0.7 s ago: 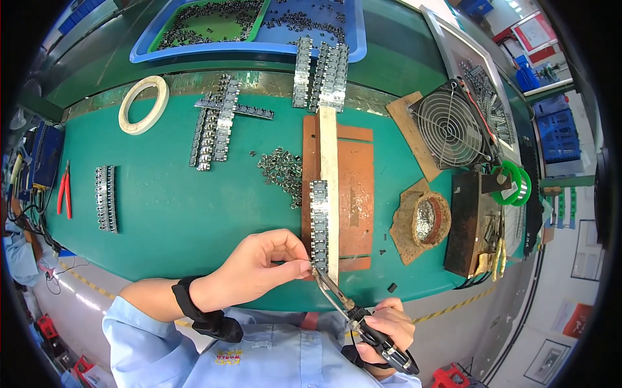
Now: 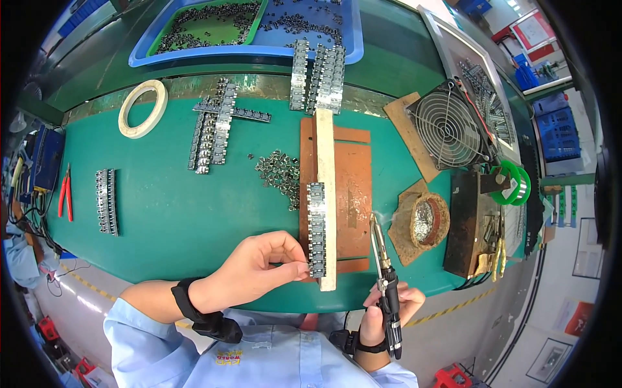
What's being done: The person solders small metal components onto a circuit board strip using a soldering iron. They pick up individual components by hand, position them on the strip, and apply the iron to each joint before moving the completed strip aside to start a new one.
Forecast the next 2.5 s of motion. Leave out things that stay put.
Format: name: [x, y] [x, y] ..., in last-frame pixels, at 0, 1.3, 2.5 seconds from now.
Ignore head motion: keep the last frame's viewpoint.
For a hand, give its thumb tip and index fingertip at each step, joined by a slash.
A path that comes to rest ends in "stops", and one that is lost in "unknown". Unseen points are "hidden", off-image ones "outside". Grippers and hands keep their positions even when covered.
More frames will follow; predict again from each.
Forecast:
left hand: [302, 266]/[303, 264] [274, 256]/[277, 253] [300, 274]/[299, 272]

